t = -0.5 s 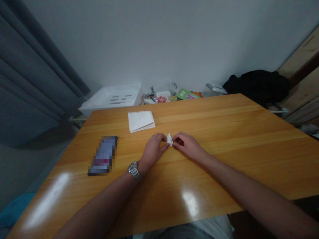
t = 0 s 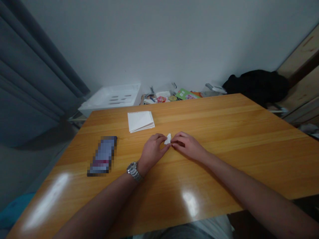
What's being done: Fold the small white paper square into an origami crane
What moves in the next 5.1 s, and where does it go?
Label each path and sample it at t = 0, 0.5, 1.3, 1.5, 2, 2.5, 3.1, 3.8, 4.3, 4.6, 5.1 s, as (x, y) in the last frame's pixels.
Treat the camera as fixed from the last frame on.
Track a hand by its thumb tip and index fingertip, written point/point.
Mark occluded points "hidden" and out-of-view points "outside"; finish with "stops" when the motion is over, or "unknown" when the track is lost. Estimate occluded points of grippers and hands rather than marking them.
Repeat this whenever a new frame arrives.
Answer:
left hand: (170, 144)/(169, 140) (166, 144)/(167, 139) (166, 143)/(166, 141) (167, 144)/(167, 142) (167, 145)/(168, 142) (167, 151)/(169, 143) (169, 154)/(169, 142) (168, 153)/(169, 142) (168, 153)/(169, 144) (168, 149)/(168, 144) (169, 147)/(169, 145)
right hand: (173, 144)/(171, 144) (174, 145)/(169, 139) (173, 147)/(168, 139) (173, 148)/(168, 139) (173, 149)/(169, 139) (173, 149)/(170, 138) (173, 150)/(169, 138) (171, 151)/(167, 139) (173, 148)/(170, 135) (173, 147)/(171, 135) (174, 144)/(170, 142)

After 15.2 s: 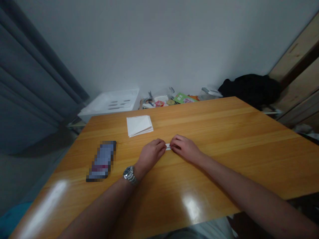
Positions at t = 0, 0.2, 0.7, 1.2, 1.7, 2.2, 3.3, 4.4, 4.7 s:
left hand: (165, 149)/(166, 149) (166, 149)/(166, 150) (167, 152)/(169, 145) (169, 154)/(169, 144) (168, 155)/(169, 145) (168, 155)/(169, 145) (170, 153)/(171, 147) (168, 150)/(166, 145) (168, 149)/(167, 145)
right hand: (172, 147)/(171, 148) (172, 148)/(171, 149) (173, 148)/(170, 144) (170, 154)/(167, 141) (173, 153)/(170, 139) (174, 151)/(171, 138) (174, 148)/(169, 144) (170, 149)/(168, 144) (170, 149)/(169, 145)

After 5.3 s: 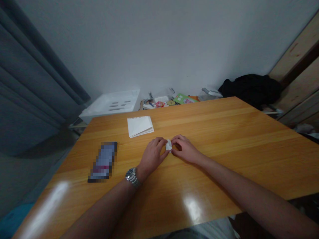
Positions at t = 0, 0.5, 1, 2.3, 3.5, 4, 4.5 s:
left hand: (169, 150)/(169, 144) (167, 149)/(168, 146) (167, 149)/(166, 149) (169, 151)/(168, 151) stops

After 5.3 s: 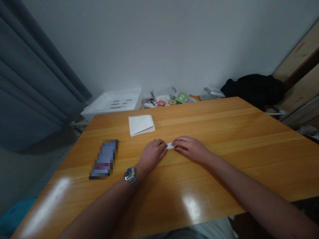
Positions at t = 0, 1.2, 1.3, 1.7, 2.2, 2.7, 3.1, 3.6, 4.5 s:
left hand: (167, 150)/(167, 149) (168, 147)/(167, 148) (168, 147)/(168, 147) (170, 151)/(171, 149) (170, 151)/(170, 151) (170, 151)/(168, 150) (169, 149)/(169, 148) (170, 151)/(168, 143) (171, 152)/(169, 142)

